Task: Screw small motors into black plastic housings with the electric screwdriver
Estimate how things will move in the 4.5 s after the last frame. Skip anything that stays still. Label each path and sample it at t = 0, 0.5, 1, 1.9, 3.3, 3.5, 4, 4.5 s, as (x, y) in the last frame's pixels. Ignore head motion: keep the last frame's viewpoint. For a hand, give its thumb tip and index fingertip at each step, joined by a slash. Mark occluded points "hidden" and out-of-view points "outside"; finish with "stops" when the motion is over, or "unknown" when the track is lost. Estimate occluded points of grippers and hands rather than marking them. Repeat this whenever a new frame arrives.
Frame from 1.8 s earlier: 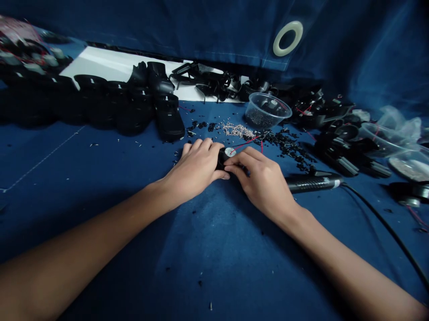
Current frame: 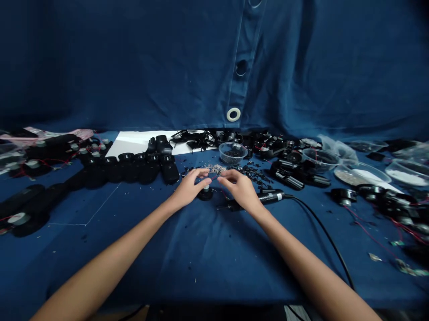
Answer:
black corded electric screwdriver: (260, 199) (260, 199) (260, 199) (252, 201) (255, 193) (253, 194) (253, 194) (265, 208)
left hand: (210, 181)/(211, 172) (213, 180)/(210, 173) (206, 183)/(204, 183) (205, 175)/(205, 178) (217, 198)/(215, 198) (218, 197)/(215, 198) (224, 206)/(221, 196) (211, 196)/(216, 190)
right hand: (220, 178)/(221, 176) (218, 178)/(216, 179) (218, 168)/(218, 171) (251, 186)/(267, 178) (258, 184)/(254, 192) (256, 184)/(253, 193) (256, 186)/(253, 196) (264, 199)/(265, 208)

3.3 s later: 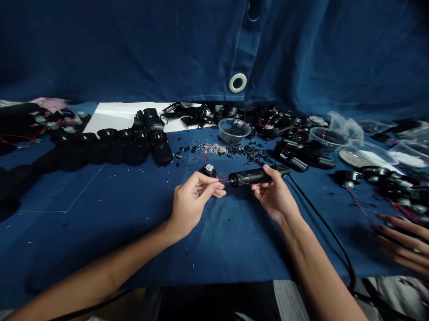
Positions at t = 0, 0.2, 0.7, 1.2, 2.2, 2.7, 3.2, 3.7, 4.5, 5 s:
small motor in round black mount with red wires: (209, 170) (209, 170) (209, 170) (210, 171) (210, 170) (210, 169) (209, 169) (210, 170) (210, 171) (216, 178)
black corded electric screwdriver: (258, 176) (257, 177) (256, 177) (268, 192) (267, 189) (267, 189) (267, 189) (267, 189) (264, 191) (286, 181)
left hand: (218, 183)/(216, 183) (219, 183)/(216, 184) (225, 192)/(221, 180) (210, 180)/(215, 173) (214, 176)/(216, 175) (210, 176)/(212, 176) (209, 177)/(212, 177) (209, 178)/(211, 177) (211, 178)/(212, 179) (214, 185)/(215, 186)
right hand: (263, 167)/(258, 175) (262, 167)/(257, 176) (261, 169)/(256, 179) (268, 182)/(267, 191) (220, 177)/(217, 175) (220, 174)/(216, 174) (219, 175)/(216, 174) (218, 175)/(215, 175) (257, 182)/(290, 177) (288, 172)/(292, 175)

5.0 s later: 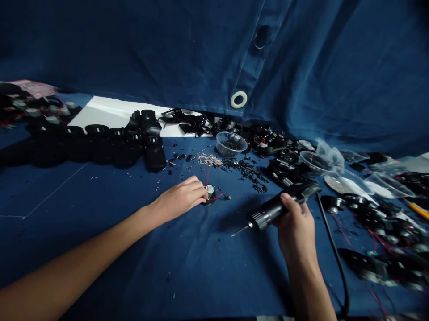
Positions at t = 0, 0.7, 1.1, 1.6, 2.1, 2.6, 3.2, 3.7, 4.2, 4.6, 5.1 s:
small motor in round black mount with red wires: (210, 193) (220, 195) (220, 195) (222, 195) (221, 196) (221, 192) (220, 188) stops
black corded electric screwdriver: (282, 205) (288, 179) (275, 182) (267, 185) (269, 187) (267, 186) (265, 186) (265, 185) (267, 186) stops
left hand: (207, 200)/(208, 201) (217, 203)/(219, 202) (223, 207)/(222, 195) (222, 201)/(223, 201) (218, 211)/(223, 203) (222, 203)/(221, 200) (214, 196)/(219, 194) (217, 196)/(220, 195) (216, 196)/(219, 196) (215, 197)/(218, 198) (215, 196)/(211, 198)
right hand: (284, 195)/(286, 198) (293, 168)/(292, 171) (278, 171)/(278, 174) (269, 173)/(270, 177) (274, 175)/(276, 178) (270, 174)/(272, 178) (268, 175)/(269, 178) (268, 176)/(269, 178) (270, 175)/(272, 178) stops

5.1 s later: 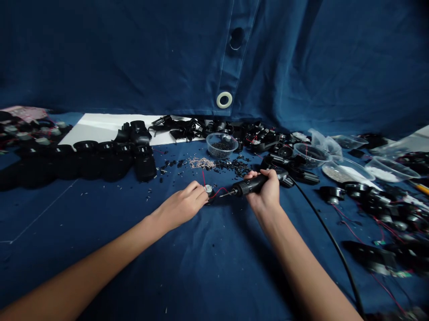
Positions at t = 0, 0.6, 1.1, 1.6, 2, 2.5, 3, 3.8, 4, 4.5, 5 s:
small motor in round black mount with red wires: (208, 192) (210, 203) (209, 203) stops
black corded electric screwdriver: (258, 183) (261, 181) (262, 179) (261, 179) (258, 179) (261, 180) (243, 166) (236, 161) (237, 161) (282, 189) (269, 208)
left hand: (205, 200)/(203, 202) (207, 213)/(209, 212) (205, 213)/(209, 212) (206, 212)/(209, 213) (205, 213)/(208, 212) (205, 212)/(208, 212) (206, 212)/(206, 209) (206, 212)/(206, 209) (206, 212)/(207, 209) (202, 212)/(205, 214) (199, 208)/(201, 211)
right hand: (261, 171)/(263, 173) (263, 168)/(264, 172) (264, 167)/(265, 171) (255, 168)/(258, 172) (251, 170)/(255, 173) (234, 178)/(245, 174) (208, 180)/(225, 171) (205, 171)/(221, 168) (208, 170)/(220, 167) (286, 175)/(279, 182) (268, 193)/(268, 205)

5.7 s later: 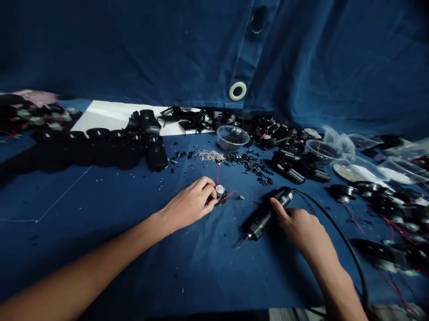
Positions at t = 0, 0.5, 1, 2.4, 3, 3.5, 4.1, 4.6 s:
small motor in round black mount with red wires: (219, 193) (219, 192) (219, 191) (220, 195) (220, 195) (220, 195) (209, 192) (204, 212)
black corded electric screwdriver: (269, 212) (272, 212) (272, 212) (272, 212) (272, 212) (272, 212) (272, 210) (279, 205)
oblong black plastic housing: hidden hidden hidden (203, 198) (204, 198) (205, 199) (231, 201) (223, 208)
left hand: (215, 199)/(215, 198) (206, 164)/(199, 172) (186, 128)/(188, 129) (207, 210)/(211, 198) (210, 210)/(213, 199) (210, 210)/(213, 199) (223, 194)/(206, 188) (219, 205)/(207, 186)
right hand: (273, 202)/(281, 215) (212, 206)/(212, 201) (217, 194)/(223, 190) (221, 200)/(223, 191) (220, 199)/(223, 192) (214, 213)/(212, 187) (274, 196)/(295, 191) (275, 200)/(285, 196)

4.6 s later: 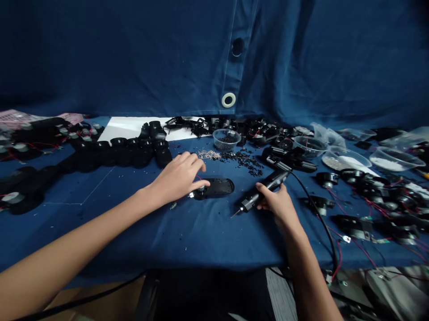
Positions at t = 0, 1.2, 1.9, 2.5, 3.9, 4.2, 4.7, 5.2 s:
black corded electric screwdriver: (264, 189) hidden (278, 169) (267, 160) (257, 164) (262, 164) (259, 163) (255, 151)
left hand: (210, 183)/(202, 172) (230, 141)/(229, 140) (227, 141)/(227, 140) (212, 146)/(213, 144) (215, 184)/(213, 168) (208, 196)/(211, 178) stops

